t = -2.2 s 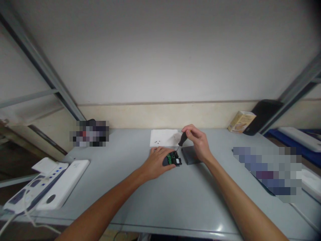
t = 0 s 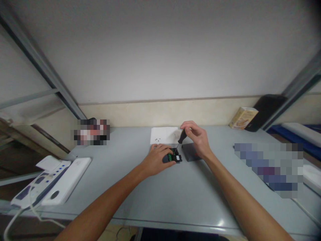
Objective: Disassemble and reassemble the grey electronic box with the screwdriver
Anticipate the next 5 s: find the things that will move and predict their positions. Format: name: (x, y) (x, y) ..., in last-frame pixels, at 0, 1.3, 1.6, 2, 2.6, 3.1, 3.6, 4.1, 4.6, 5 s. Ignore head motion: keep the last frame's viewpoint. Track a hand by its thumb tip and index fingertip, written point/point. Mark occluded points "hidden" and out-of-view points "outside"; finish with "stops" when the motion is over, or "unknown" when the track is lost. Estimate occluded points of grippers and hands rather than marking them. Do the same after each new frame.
black and yellow screwdriver: (182, 137) (181, 138) (181, 137) (180, 136) (181, 137) (180, 138) (181, 138) (180, 138) (182, 135) (187, 132)
left hand: (176, 163)/(174, 156) (175, 163)/(173, 157) (176, 163)/(173, 157) (176, 163)/(173, 157) (176, 163)/(173, 157) (174, 162)/(172, 153) (171, 158)/(172, 151) (170, 157)/(172, 151) (171, 154)/(172, 153) (167, 141)/(166, 143)
right hand: (185, 128)/(181, 130) (182, 129)/(180, 129) (183, 128)/(182, 130) (183, 129)/(179, 127) (183, 129)/(180, 128) (179, 131)/(180, 128) (180, 132)/(181, 129) (179, 132)/(180, 130) (184, 128)/(186, 125) (192, 124)/(195, 122)

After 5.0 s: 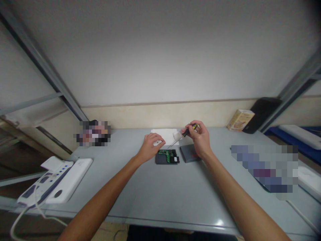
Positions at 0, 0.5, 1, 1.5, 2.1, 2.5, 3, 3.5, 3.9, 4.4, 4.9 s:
black and yellow screwdriver: (185, 134) (186, 133) (179, 135) (172, 139) (166, 137) (166, 139) stops
left hand: (165, 143)/(165, 144) (171, 137)/(170, 138) (165, 141)/(166, 143) (159, 148)/(161, 152) stops
right hand: (189, 126)/(192, 124) (190, 126)/(193, 124) (180, 131)/(183, 127) (172, 137)/(173, 133) (167, 131)/(162, 127) (167, 133)/(165, 131) (171, 132)/(170, 128) (172, 131)/(169, 129) (172, 132)/(168, 130) (170, 134)/(169, 132) (169, 135)/(168, 128)

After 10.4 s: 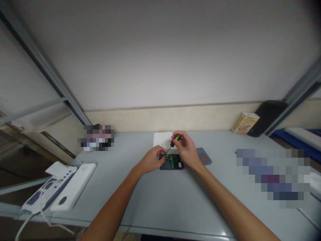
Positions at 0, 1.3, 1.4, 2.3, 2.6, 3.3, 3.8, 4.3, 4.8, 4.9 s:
black and yellow screwdriver: (173, 143) (172, 144) (172, 144) (173, 144) (174, 143) (204, 135) (207, 141) (201, 161) (195, 180) (193, 183)
green circuit board: (175, 162) (175, 162) (175, 162) (175, 162) (175, 162) (175, 162) (175, 162) (173, 162) (182, 181) (180, 181)
left hand: (163, 158)/(166, 155) (163, 158)/(166, 155) (163, 158)/(166, 155) (163, 158)/(166, 156) (164, 156)/(165, 157) (172, 143)/(172, 144) (173, 166)/(173, 153) (168, 171)/(168, 154) (167, 169)/(165, 149) (167, 168)/(165, 149)
right hand: (174, 140)/(174, 136) (173, 141)/(172, 137) (172, 141)/(172, 136) (174, 140)/(174, 136) (176, 138)/(176, 134) (210, 128)/(213, 125) (209, 132)/(207, 126) (178, 171)/(173, 160) (192, 191)/(183, 180) (190, 191)/(181, 182)

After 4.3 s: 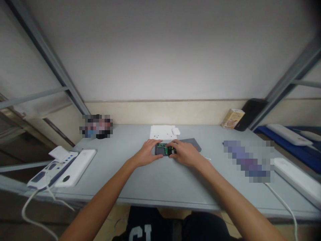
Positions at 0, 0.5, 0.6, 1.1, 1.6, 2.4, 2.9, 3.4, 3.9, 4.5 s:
black and yellow screwdriver: (191, 145) (185, 162) (184, 165) (190, 150) (184, 142) (182, 145) stops
green circuit board: (167, 149) (174, 164) (172, 164) (172, 161) stops
grey box cover with red lettering: (191, 145) (191, 145) (191, 145) (187, 145) (180, 147) (180, 149) (179, 149) (179, 150) (188, 148) (188, 148)
left hand: (162, 156)/(163, 142) (161, 155)/(160, 138) (162, 154)/(160, 138) (163, 155)/(164, 144) (158, 146)/(160, 148) (154, 144)/(158, 145) (153, 140)/(156, 142) (152, 143)/(157, 143) stops
right hand: (171, 156)/(167, 147) (182, 170)/(175, 162) (180, 171)/(173, 164) (187, 152)/(183, 146) (179, 141)/(180, 141) (178, 145)/(180, 144) (179, 145)/(180, 144) (180, 145)/(178, 139) (182, 145)/(179, 141) (180, 145)/(177, 141)

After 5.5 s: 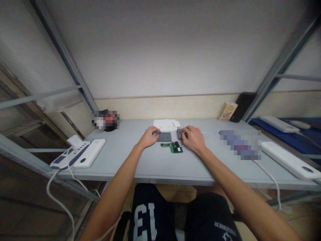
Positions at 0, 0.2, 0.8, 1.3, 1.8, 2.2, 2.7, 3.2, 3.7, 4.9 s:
black and yellow screwdriver: (186, 134) (184, 138) (178, 144) (177, 145) (176, 146) (178, 142) (177, 139) (170, 137) stops
green circuit board: (174, 147) (174, 147) (173, 145) (172, 145) (172, 146) (171, 141) (171, 138) (166, 137) stops
right hand: (183, 133)/(181, 133) (178, 136)/(176, 136) (171, 147)/(172, 145) (170, 151)/(170, 145) (170, 154)/(169, 144) (170, 150)/(171, 139) (169, 147)/(171, 138) (164, 145)/(165, 137) stops

